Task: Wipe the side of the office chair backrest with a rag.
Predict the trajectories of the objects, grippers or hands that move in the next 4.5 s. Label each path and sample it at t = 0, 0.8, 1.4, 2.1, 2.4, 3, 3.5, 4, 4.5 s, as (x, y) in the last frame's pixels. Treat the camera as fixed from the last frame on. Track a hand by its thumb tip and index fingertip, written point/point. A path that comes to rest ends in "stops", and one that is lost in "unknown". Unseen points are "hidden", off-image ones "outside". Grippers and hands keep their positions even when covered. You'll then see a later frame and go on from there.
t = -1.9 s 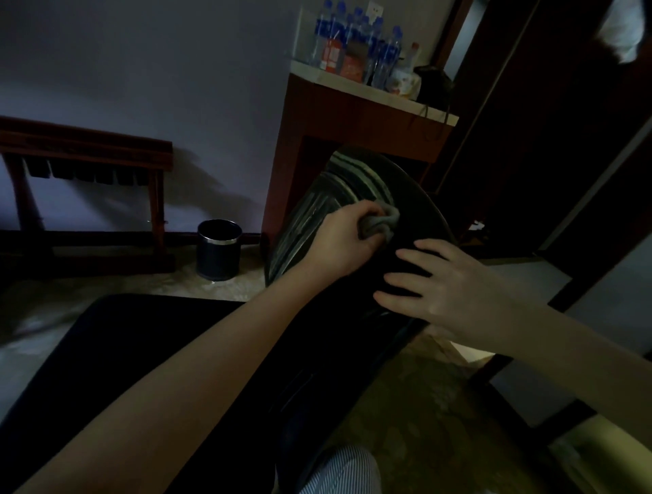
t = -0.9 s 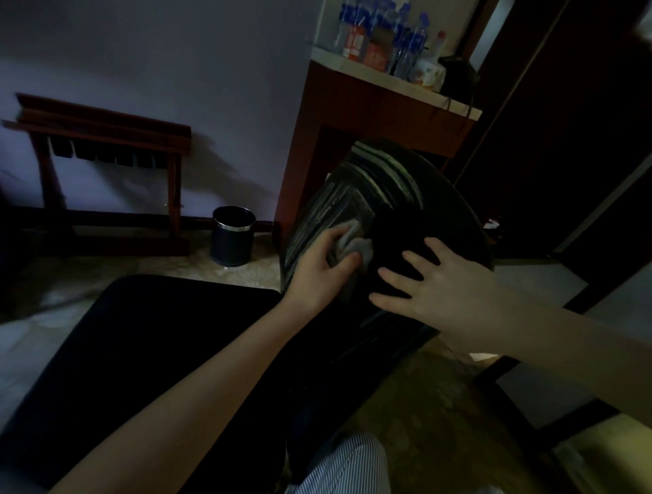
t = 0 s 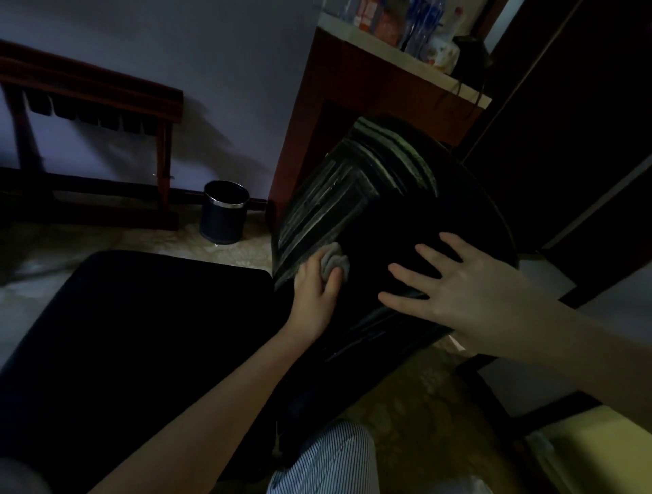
gray rag: (334, 262) (345, 213) (343, 251) (296, 261) (309, 267) (297, 256) (291, 302) (335, 302) (278, 349)
left hand: (340, 267)/(335, 243) (351, 218)/(346, 201) (353, 258)/(345, 241) (301, 266)/(295, 251) (316, 272)/(312, 256) (303, 260)/(295, 247) (294, 303)/(290, 287) (349, 317)/(338, 290) (287, 363)/(272, 338)
right hand: (426, 322)/(364, 289) (460, 338)/(395, 292) (440, 327)/(372, 290) (449, 333)/(389, 288) (445, 315)/(389, 288) (446, 323)/(388, 287) (444, 316)/(390, 285) (456, 322)/(395, 294) (450, 320)/(399, 294)

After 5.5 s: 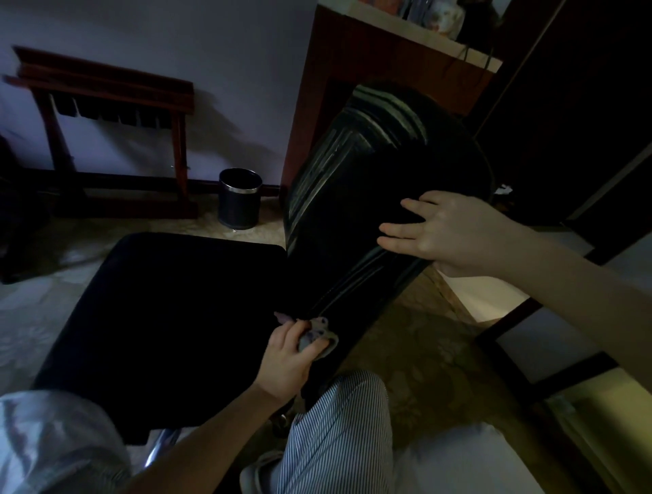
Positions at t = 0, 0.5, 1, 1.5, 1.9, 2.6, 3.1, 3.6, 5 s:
gray rag: (318, 335) (351, 298) (424, 191) (433, 133) (429, 128) (426, 136) (437, 94) (439, 108) (458, 111)
black office chair with streaked backrest: (351, 239) (353, 239) (354, 233) (374, 237) (375, 228) (373, 233) (376, 219) (378, 222) (382, 213)
left hand: (312, 347)/(321, 331) (352, 313)/(355, 293) (436, 212)/(423, 175) (430, 147)/(430, 115) (434, 136)/(434, 110) (428, 150)/(436, 124) (435, 101)/(437, 81) (435, 119)/(440, 105) (457, 118)/(460, 117)
right hand: (443, 253)/(396, 235) (440, 256)/(390, 236) (454, 230)/(438, 185) (444, 223)/(432, 171) (442, 216)/(427, 190) (454, 222)/(430, 193) (451, 206)/(431, 191) (448, 214)/(428, 188) (434, 182)/(478, 138)

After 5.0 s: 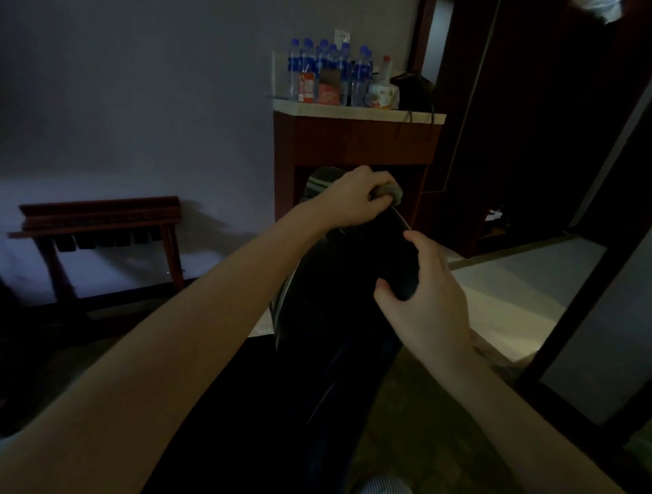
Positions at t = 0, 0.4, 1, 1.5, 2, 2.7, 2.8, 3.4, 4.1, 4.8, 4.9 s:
gray rag: (389, 193) (396, 197) (424, 231) (433, 235) (403, 260) (344, 219) (345, 217) (332, 231) (319, 217) (324, 234) (326, 220)
black office chair with streaked backrest: (331, 316) (336, 323) (329, 343) (331, 347) (326, 368) (333, 317) (334, 312) (336, 308) stops
left hand: (389, 199)/(393, 195) (395, 201)/(404, 199) (418, 243)/(432, 234) (424, 247)/(439, 233) (404, 285)/(409, 259) (346, 227)/(341, 211) (345, 224)/(341, 209) (335, 244)/(337, 229) (321, 222)/(315, 213) (326, 239)/(324, 226) (330, 227)/(328, 214)
right hand: (373, 274)/(403, 223) (374, 282)/(424, 223) (372, 306)/(401, 266) (379, 322)/(420, 259) (409, 275)/(404, 230) (347, 233)/(345, 203) (346, 234)/(345, 206) (342, 245)/(340, 215) (341, 253)/(331, 229) (338, 256)/(328, 242) (338, 259)/(329, 250)

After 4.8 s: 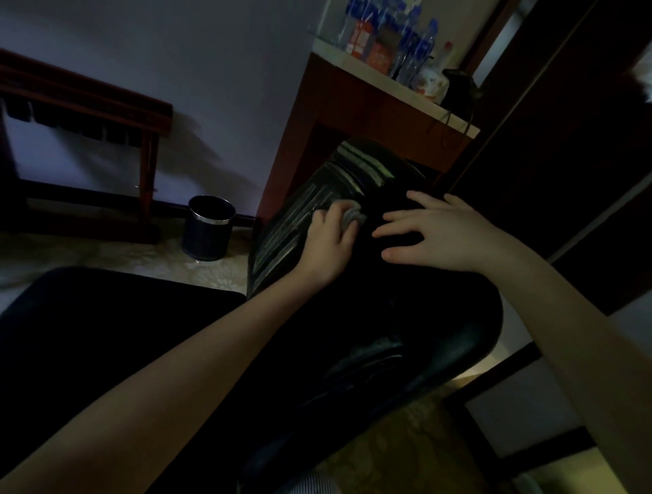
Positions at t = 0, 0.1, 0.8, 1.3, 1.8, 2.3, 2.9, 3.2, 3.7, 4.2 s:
gray rag: (352, 215) (359, 199) (280, 253) (339, 222) (280, 239) (264, 280) (299, 229) (277, 261) (348, 271) (358, 317)
black office chair with streaked backrest: (346, 306) (345, 305) (346, 301) (347, 306) (349, 301) (347, 302) (349, 303) (347, 307) (358, 325) (373, 311)
left hand: (354, 222)/(354, 205) (362, 209)/(363, 194) (283, 258)/(276, 255) (341, 232)/(344, 220) (284, 243)/(276, 238) (269, 278)/(264, 277) (302, 235)/(299, 225) (280, 263)/(274, 260) (354, 281)/(356, 261) (364, 336)/(364, 308)
right hand: (375, 251)/(362, 228) (374, 255)/(360, 238) (374, 260)/(362, 249) (374, 258)/(361, 245) (375, 254)/(362, 244) (374, 255)/(362, 244) (375, 253)/(362, 243) (373, 252)/(362, 241) (375, 251)/(363, 241) (376, 240)/(364, 236)

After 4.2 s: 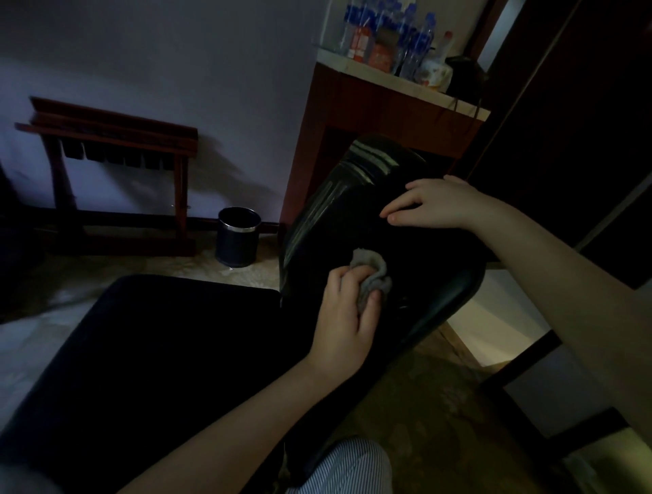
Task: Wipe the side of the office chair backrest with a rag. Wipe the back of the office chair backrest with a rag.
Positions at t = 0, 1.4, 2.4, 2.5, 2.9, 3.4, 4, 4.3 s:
gray rag: (372, 275) hidden outside outside outside outside outside outside
black office chair with streaked backrest: (387, 275) outside (75, 487) (69, 489) outside outside outside outside
right hand: (382, 214)/(374, 213) (142, 26)/(110, 54) outside outside outside outside unknown

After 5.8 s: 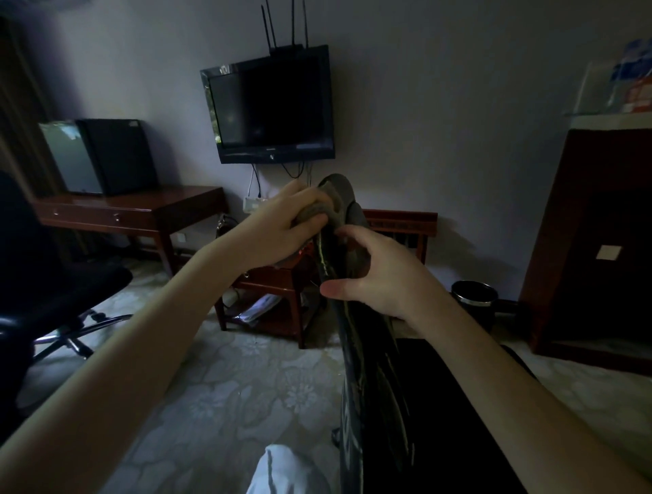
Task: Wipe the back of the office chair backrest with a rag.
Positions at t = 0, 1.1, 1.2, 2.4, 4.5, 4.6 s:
gray rag: (326, 209) (393, 213) (393, 211) (339, 200) (330, 198) (340, 192)
black office chair with streaked backrest: (372, 367) (354, 318) (354, 315) (341, 294) hidden (344, 304)
left hand: (322, 217)/(334, 209) (330, 189)/(336, 189) (331, 191)/(335, 183) (332, 177)/(334, 174) unknown
right hand: (313, 283)/(327, 221) (392, 193)/(402, 192) (390, 191)/(396, 191) (331, 210)/(327, 194) (323, 209)/(321, 187) (332, 199)/(334, 180)

